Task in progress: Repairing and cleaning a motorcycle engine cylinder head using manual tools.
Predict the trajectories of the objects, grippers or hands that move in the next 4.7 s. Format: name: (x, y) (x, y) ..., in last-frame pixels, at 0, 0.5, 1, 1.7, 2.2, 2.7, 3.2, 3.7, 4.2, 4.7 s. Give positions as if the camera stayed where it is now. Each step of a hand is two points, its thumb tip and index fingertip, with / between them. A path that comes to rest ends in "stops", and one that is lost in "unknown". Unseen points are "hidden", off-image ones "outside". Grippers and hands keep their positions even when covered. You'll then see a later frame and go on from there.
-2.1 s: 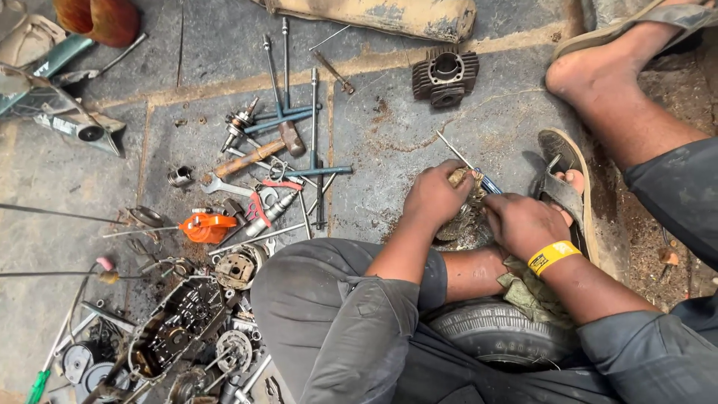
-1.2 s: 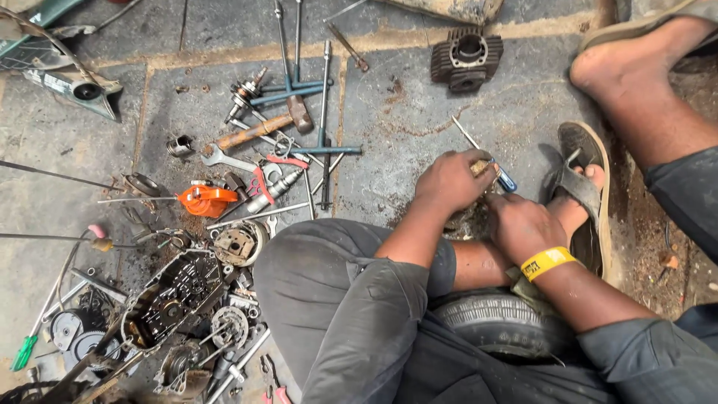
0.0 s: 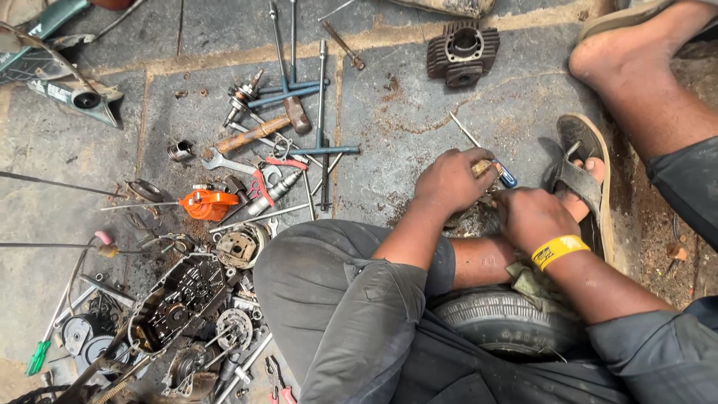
dirty finned cylinder head: (473, 202) (472, 201) (472, 199) (469, 193) (463, 196) (465, 191) (467, 190) (473, 186) (469, 187) (478, 168)
flat metal scraper blade: hidden (490, 222) (486, 218) (482, 213) (464, 209) (464, 206) (465, 204) (466, 202) (471, 200) (525, 161)
left hand: (498, 172)/(489, 156) (496, 170)/(489, 157) (500, 168)/(491, 153) (496, 166)/(490, 151) (485, 167)/(483, 155) (480, 165)/(481, 155) (480, 161)/(480, 149) (489, 163)/(485, 149) (487, 162)/(480, 142) (482, 182)/(457, 133)
right hand: (492, 208)/(489, 205) (481, 211)/(472, 217) (486, 207)/(491, 216) (479, 205)/(479, 215) (470, 208)/(466, 208) (477, 206)/(476, 199) (479, 205)/(479, 196) (474, 202)/(481, 205) (487, 197)/(490, 192) (526, 155)/(519, 165)

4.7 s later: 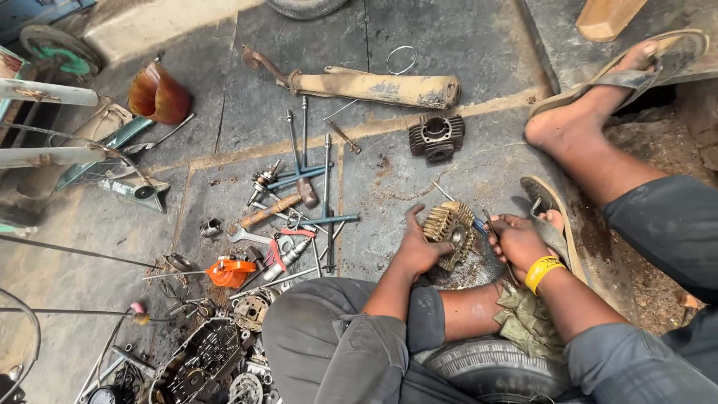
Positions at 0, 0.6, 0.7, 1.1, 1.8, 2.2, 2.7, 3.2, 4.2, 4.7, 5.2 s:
dirty finned cylinder head: (450, 235) (430, 241) (432, 251) (431, 251) (430, 245) (433, 244) (429, 248) (433, 234) (436, 250) stops
flat metal scraper blade: (491, 227) (479, 239) (476, 248) (436, 262) (454, 270) (449, 270) (460, 254) (455, 244) hidden hidden (458, 274)
left hand: (454, 246)/(430, 206) (439, 222)/(420, 213) (440, 229)/(424, 214) (442, 230)/(433, 218) (442, 225)/(429, 215) (440, 229)/(429, 218) (441, 226)/(426, 215) (436, 222)/(427, 200) (448, 225)/(442, 207) (448, 228)/(443, 208) (447, 232)/(445, 212)
right hand: (491, 222)/(487, 230) (475, 247)/(473, 235) (469, 252)/(466, 244) (441, 262)/(445, 267) (443, 257)/(437, 266) (445, 260)/(445, 262) (459, 259)/(466, 254) (459, 254)/(461, 240) (455, 259)/(455, 255) (453, 259)/(459, 259) (452, 262)/(455, 266)

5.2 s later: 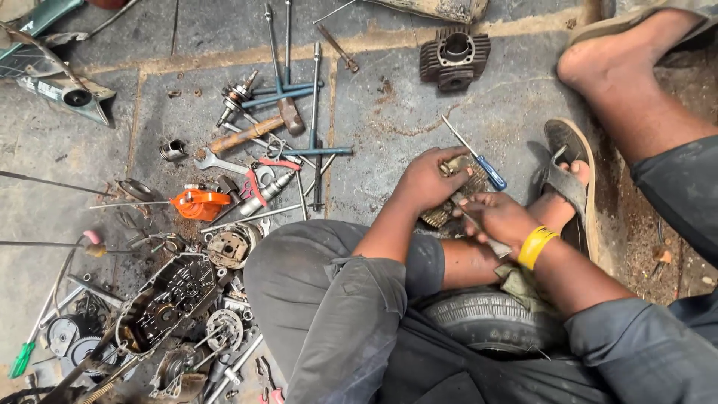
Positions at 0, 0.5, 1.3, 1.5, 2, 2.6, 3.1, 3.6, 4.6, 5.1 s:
flat metal scraper blade: (471, 219) (470, 215) (469, 208) (467, 207) (462, 209) (461, 203) (465, 200) (464, 204) (461, 212) (460, 215)
right hand: (467, 206)/(468, 210) (466, 205)/(472, 211) (467, 209)/(477, 213) (469, 213)/(474, 223) (466, 210)/(471, 220) (465, 209)/(468, 218) (463, 209)/(471, 226) (466, 208)/(471, 217) (463, 209)/(470, 211) (461, 216)/(467, 226)

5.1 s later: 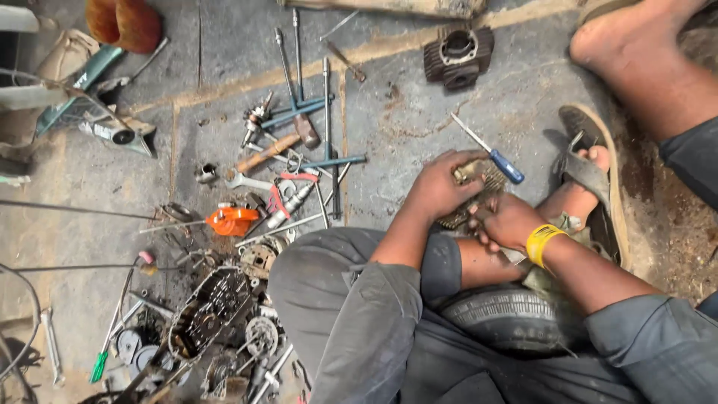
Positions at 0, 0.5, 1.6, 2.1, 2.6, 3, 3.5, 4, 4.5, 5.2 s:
dirty finned cylinder head: (472, 193) (472, 188) (465, 188) (464, 189) (459, 198) (461, 199) (463, 206) (461, 208) (460, 189) (458, 189)
flat metal scraper blade: (476, 211) (476, 206) (478, 183) (478, 177) (476, 179) (474, 180) (472, 182) (471, 189) (462, 209) (470, 210)
left hand: (481, 181)/(484, 151) (480, 178)/(483, 147) (460, 151)/(451, 149) (463, 155)/(448, 149) (460, 160)/(455, 155) (461, 164)/(458, 159) (464, 167)/(461, 162) (464, 167)/(461, 164) (457, 158)/(451, 152) (451, 155)/(443, 151)
right hand: (476, 211)/(484, 221) (473, 208)/(478, 223) (487, 185)/(492, 187) (487, 181)/(490, 182) (467, 178)/(474, 169) (472, 182)/(479, 175) (473, 183)/(480, 177) (476, 184)/(485, 175) (469, 209)/(477, 195) (472, 202)/(489, 199)

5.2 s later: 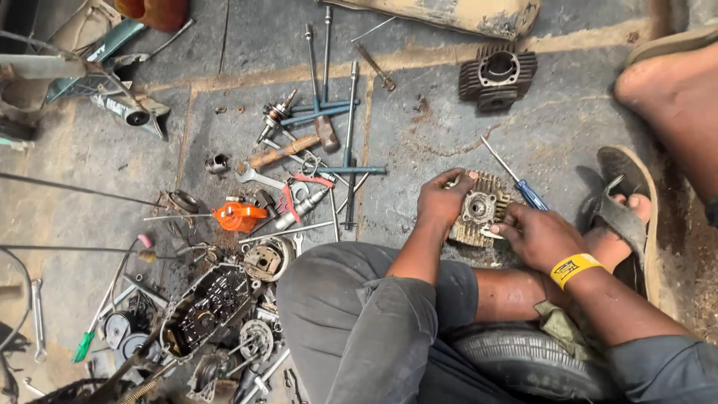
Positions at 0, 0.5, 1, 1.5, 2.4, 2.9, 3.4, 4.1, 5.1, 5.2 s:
dirty finned cylinder head: (478, 209) (475, 207) (479, 206) (478, 207) (481, 221) (479, 222) (480, 221) (481, 221) (485, 231) (489, 232)
flat metal scraper blade: (490, 232) (515, 220) (508, 222) (509, 222) (512, 218) (510, 223) (506, 228) (502, 206) hidden hidden
left hand: (476, 174)/(467, 168) (470, 175)/(460, 170) (476, 176)/(465, 171) (472, 177)/(461, 173) (486, 189)/(476, 183) (487, 193)/(475, 184) (489, 193)/(478, 188) (484, 182)/(480, 186) (465, 159)/(493, 188) (467, 159)/(495, 188)
right hand: (494, 225)/(510, 223) (516, 213)/(527, 204) (515, 219)/(527, 212) (511, 217)/(521, 210) (517, 211)/(526, 205) (510, 219)/(517, 212) (513, 225)/(514, 222) (509, 209)/(512, 201) (504, 211)/(489, 199) (508, 208)/(487, 195)

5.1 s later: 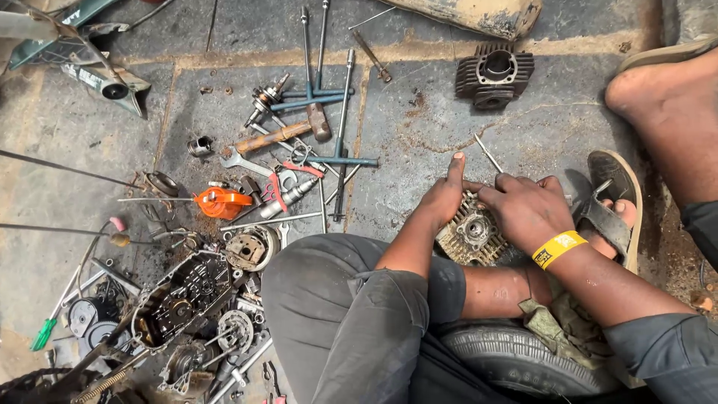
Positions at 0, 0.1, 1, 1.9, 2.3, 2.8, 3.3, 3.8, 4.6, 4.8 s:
dirty finned cylinder head: (473, 229) (477, 231) (484, 230) (483, 228) (478, 227) (476, 225) (464, 126) (441, 174) (471, 163) (473, 159)
flat metal scraper blade: hidden hidden hidden (496, 198) (491, 203) (506, 224) (543, 190) (544, 188) (544, 191) (555, 183)
left hand: (460, 156)/(483, 187) (461, 156)/(484, 188) (472, 153)/(482, 186) (476, 160)/(485, 193) (490, 176)/(482, 191) (479, 182)/(472, 184) (493, 160)/(489, 117) (452, 160)/(404, 126) (505, 194)/(461, 131) (494, 197)/(446, 130)
right hand: (495, 209)/(480, 197) (499, 207)/(479, 193) (498, 209)/(487, 204) (516, 208)/(516, 201) (505, 212)/(510, 206) (509, 211)/(515, 209) (552, 190)/(560, 187) (553, 190)/(558, 190) (554, 189)/(560, 189) (566, 185)/(572, 187)

